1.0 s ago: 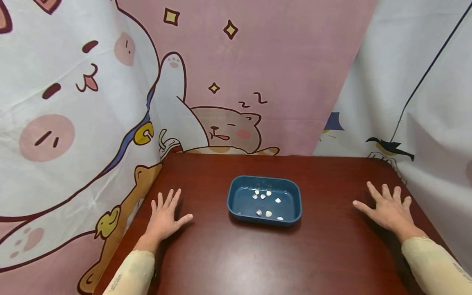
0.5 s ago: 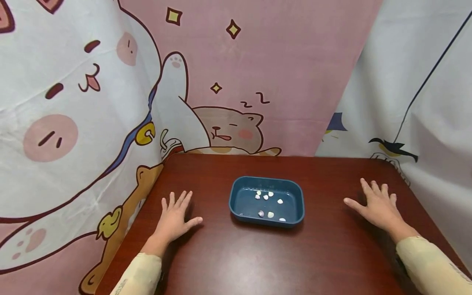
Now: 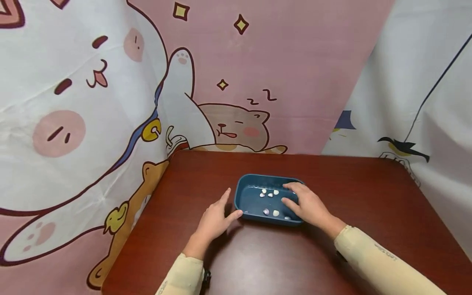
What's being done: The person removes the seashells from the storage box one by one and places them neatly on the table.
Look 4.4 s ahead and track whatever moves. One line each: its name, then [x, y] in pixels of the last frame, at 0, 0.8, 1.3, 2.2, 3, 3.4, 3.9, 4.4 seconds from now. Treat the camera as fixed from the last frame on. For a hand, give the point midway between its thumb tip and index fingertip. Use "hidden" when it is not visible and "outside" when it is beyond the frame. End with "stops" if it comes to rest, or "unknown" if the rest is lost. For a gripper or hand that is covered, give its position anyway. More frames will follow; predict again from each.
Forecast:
small white seashell: [270, 195] [270, 195] hidden hidden [275, 182] [312, 177] [315, 196] [311, 197]
right hand: [290, 193] [269, 196] [269, 193] [272, 195] [282, 183] [317, 180] [322, 198] [319, 199]

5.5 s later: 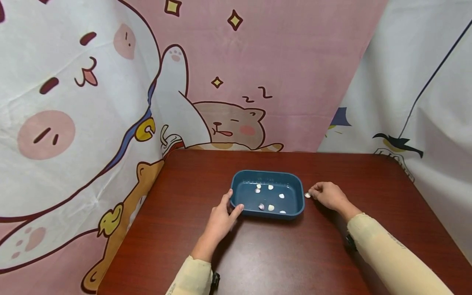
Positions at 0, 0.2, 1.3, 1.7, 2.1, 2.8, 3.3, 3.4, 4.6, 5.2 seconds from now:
right hand: [316, 194] [316, 192] [313, 193] [313, 192] [314, 191] [296, 178] [287, 197] [286, 197] [282, 198] [280, 200]

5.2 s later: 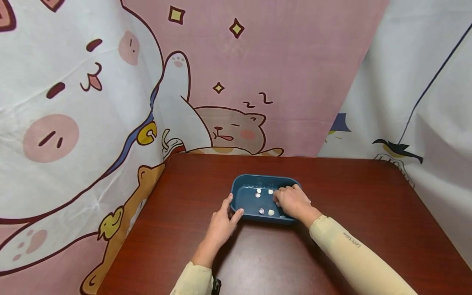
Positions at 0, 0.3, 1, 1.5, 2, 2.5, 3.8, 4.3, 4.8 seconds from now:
small white and purple seashell: hidden hidden hidden hidden hidden hidden hidden [279, 187] [312, 193]
right hand: [281, 204] [281, 204] [280, 203] [279, 206] [280, 206] [279, 203] [277, 200] [285, 189] [317, 195]

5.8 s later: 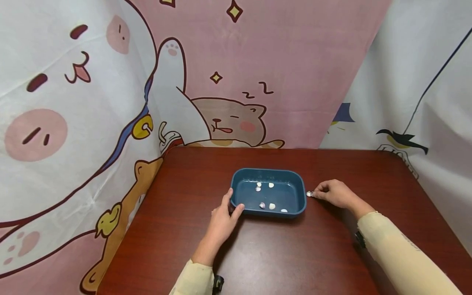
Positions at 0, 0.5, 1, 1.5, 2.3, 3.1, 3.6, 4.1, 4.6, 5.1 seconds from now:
right hand: [320, 196] [320, 196] [321, 196] [320, 197] [319, 197] [319, 196] [320, 195] [320, 194] [321, 193] [311, 183]

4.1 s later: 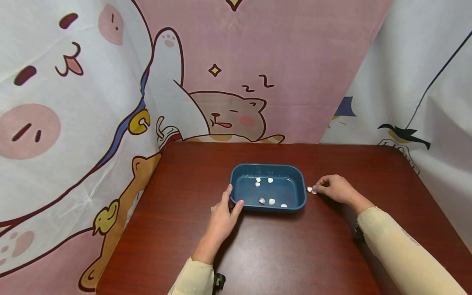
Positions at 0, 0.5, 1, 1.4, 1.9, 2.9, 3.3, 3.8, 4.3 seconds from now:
right hand: [321, 190] [321, 189] [312, 179] [307, 173] [283, 168] [271, 183] [274, 182] [274, 185] [274, 186]

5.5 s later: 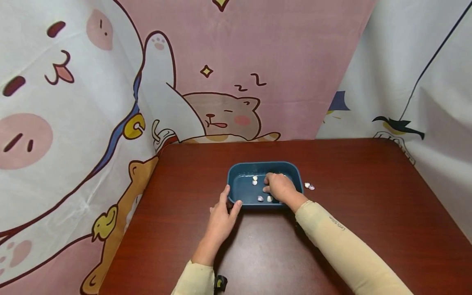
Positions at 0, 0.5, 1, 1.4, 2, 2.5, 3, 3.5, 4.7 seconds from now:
small white seashell: hidden hidden hidden hidden [262, 188] [261, 189] [263, 181] [267, 173] [310, 180]
right hand: [270, 186] [268, 187] [265, 188] [271, 186] [266, 187] [265, 187] [265, 190] [272, 174] [316, 180]

